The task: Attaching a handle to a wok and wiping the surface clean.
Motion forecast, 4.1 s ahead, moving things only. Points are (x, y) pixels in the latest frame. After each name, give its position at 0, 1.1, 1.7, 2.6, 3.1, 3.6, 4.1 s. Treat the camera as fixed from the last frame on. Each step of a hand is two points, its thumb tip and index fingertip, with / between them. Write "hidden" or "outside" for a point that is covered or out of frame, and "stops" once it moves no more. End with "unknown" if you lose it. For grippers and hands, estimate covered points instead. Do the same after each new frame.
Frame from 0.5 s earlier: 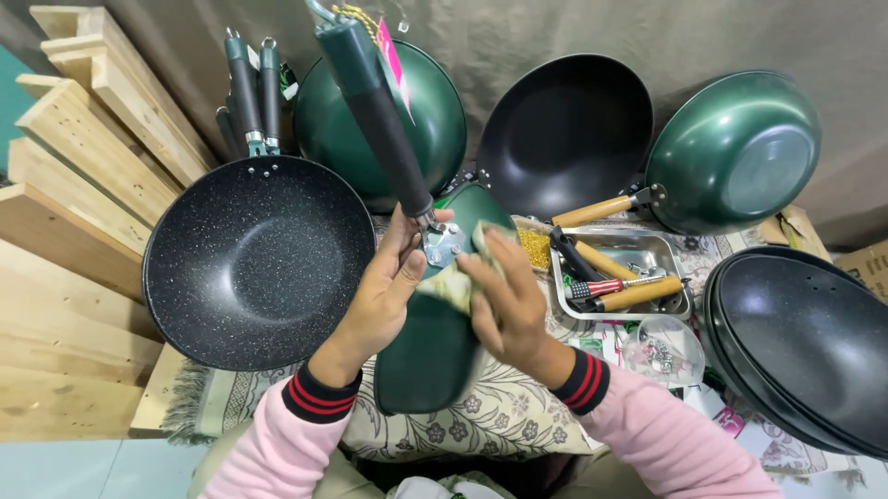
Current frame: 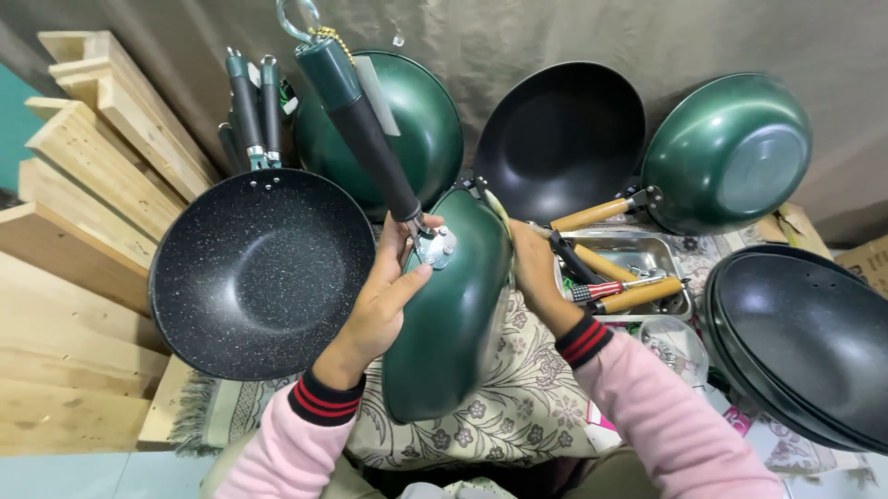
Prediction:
green wok with black interior and black-green handle: (447, 305) (455, 309) (445, 318) (475, 297) (495, 289) (502, 289) (494, 267)
pale yellow-green wiping cloth: (498, 213) hidden (470, 207) (507, 307) (552, 309) hidden hidden
left hand: (424, 264)/(405, 196) (429, 263)/(403, 194) (433, 279)/(426, 207) (446, 217)/(424, 181) (464, 202)/(438, 167) (487, 211)/(457, 199) (414, 224)/(419, 178)
right hand: (513, 221)/(495, 219) (506, 301)/(498, 303) (483, 214)/(477, 198) (521, 305)/(514, 264) (556, 325)/(545, 294) (562, 280)/(551, 250) (578, 309)/(580, 255)

